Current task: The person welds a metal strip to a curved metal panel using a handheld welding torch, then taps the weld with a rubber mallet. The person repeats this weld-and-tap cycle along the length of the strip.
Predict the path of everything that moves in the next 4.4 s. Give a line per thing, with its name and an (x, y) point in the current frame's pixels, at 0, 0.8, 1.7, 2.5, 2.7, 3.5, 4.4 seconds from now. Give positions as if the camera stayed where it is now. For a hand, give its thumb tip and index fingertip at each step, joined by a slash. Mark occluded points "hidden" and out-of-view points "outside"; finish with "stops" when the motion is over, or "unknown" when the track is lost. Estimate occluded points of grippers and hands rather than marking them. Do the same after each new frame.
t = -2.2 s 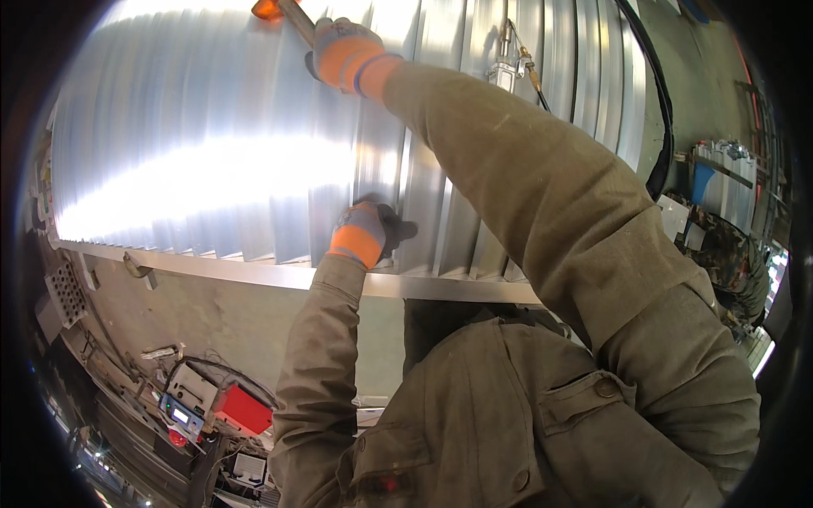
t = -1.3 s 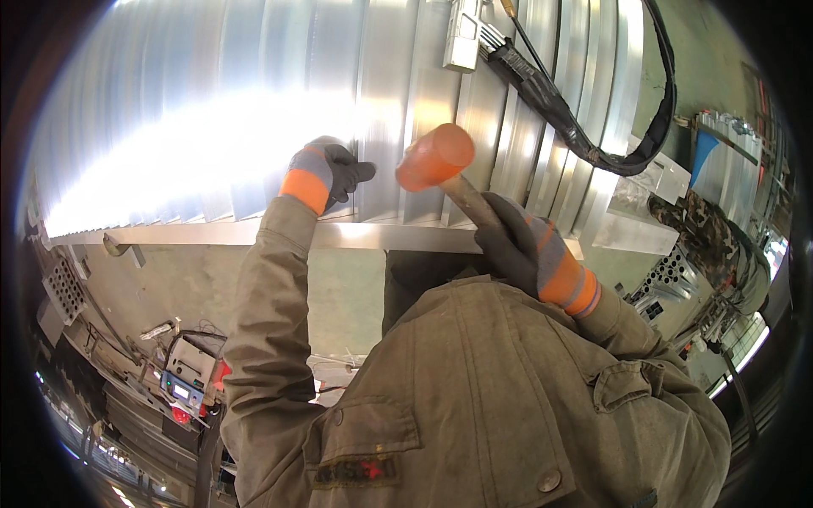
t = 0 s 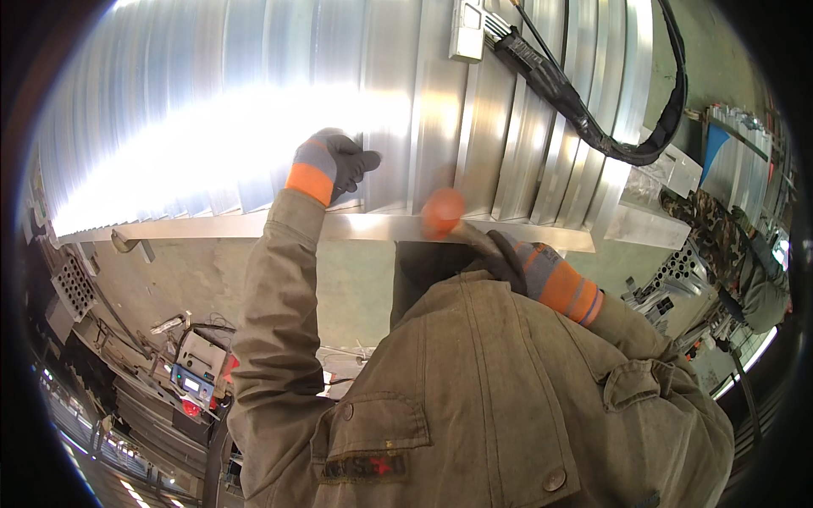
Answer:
orange rubber mallet: (462, 230) (462, 222) (471, 196) (464, 219) (466, 221) (526, 176) hidden
left hand: (380, 156)/(363, 164) (379, 157)/(360, 169) (377, 159)/(358, 172) (374, 154)/(351, 169) (373, 154)/(353, 169) (421, 155)/(398, 166) (420, 158)/(402, 163)
right hand: (490, 272)/(486, 239) (486, 259)/(484, 234) (493, 253)/(493, 218) (482, 261)/(486, 239) (482, 254)/(488, 237) (536, 221)/(543, 191) (564, 11)/outside

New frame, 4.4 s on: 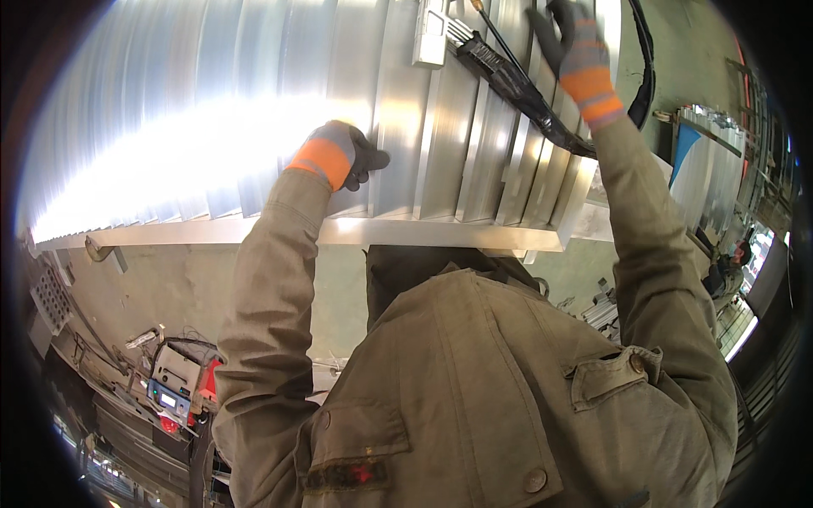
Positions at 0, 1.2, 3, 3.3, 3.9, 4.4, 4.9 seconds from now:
silver handheld welding torch: (431, 30) (540, 224) (471, 185) (471, 182) (472, 181) (477, 181) (483, 181)
left hand: (385, 162)/(366, 167) (376, 153)/(357, 163) (378, 157)/(356, 167) (378, 159)/(354, 163) (381, 153)/(360, 163) (369, 156)/(352, 165) (370, 156)/(354, 166)
right hand: (530, 13)/outside (565, 256)/(554, 197) (486, 220)/(475, 194) (497, 209)/(486, 187) (492, 208)/(476, 193) (494, 204)/(483, 193) (498, 207)/(490, 190)

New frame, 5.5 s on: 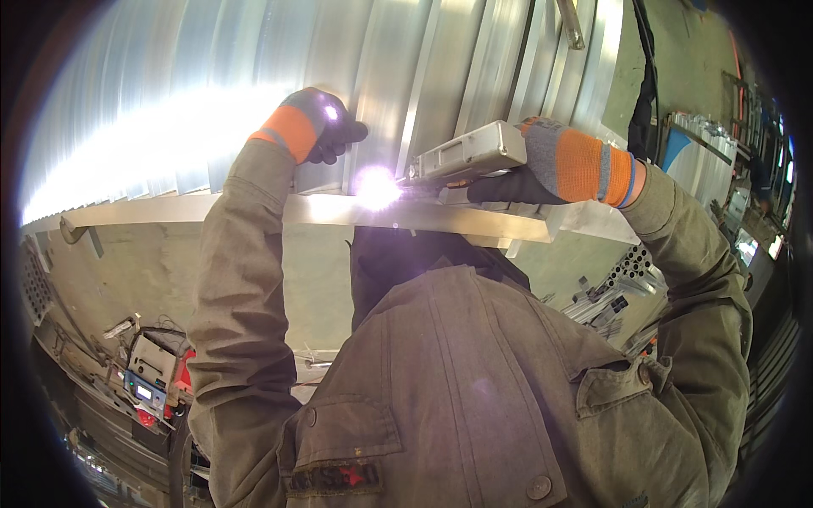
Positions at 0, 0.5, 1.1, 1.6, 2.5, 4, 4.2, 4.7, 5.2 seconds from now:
silver handheld welding torch: (464, 155) (450, 153) (423, 137) (396, 135) (389, 134) (397, 134) (397, 133) (389, 131) (369, 132)
left hand: (352, 130)/(332, 143) (363, 128)/(341, 148) (131, 190)/(125, 220) (136, 202)/(145, 224) (138, 202)/(145, 224) (144, 201)/(146, 224) (145, 200)/(146, 224) (148, 199)/(148, 224) (153, 198)/(152, 223)
right hand: (481, 199)/(465, 176) (478, 194)/(462, 174) (445, 184)/(428, 150) (410, 185)/(385, 146) (404, 178)/(377, 149) (419, 176)/(386, 147) (421, 177)/(389, 150) (411, 175)/(383, 143) (392, 178)/(374, 153)

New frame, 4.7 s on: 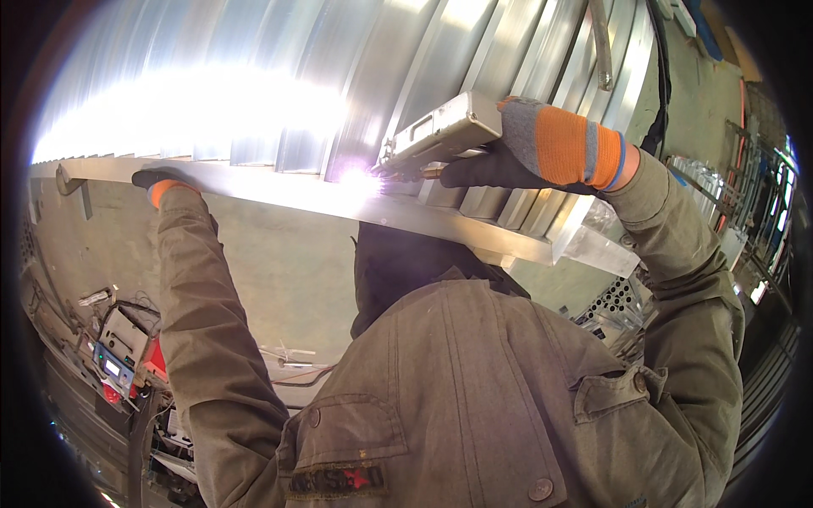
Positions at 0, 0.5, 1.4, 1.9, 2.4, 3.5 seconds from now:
silver handheld welding torch: (436, 135) (424, 131) (567, 251) (562, 228) (555, 211) (530, 193)
left hand: (151, 163)/(146, 190) (156, 163)/(150, 190) (193, 123)/(186, 123) (443, 141)/(410, 144) (444, 140)/(415, 150) (431, 141)/(406, 151)
right hand: (451, 181)/(426, 145) (441, 179)/(421, 153) (570, 276)/(577, 238) (565, 258)/(569, 228) (559, 244)/(557, 216) (543, 226)/(529, 202)

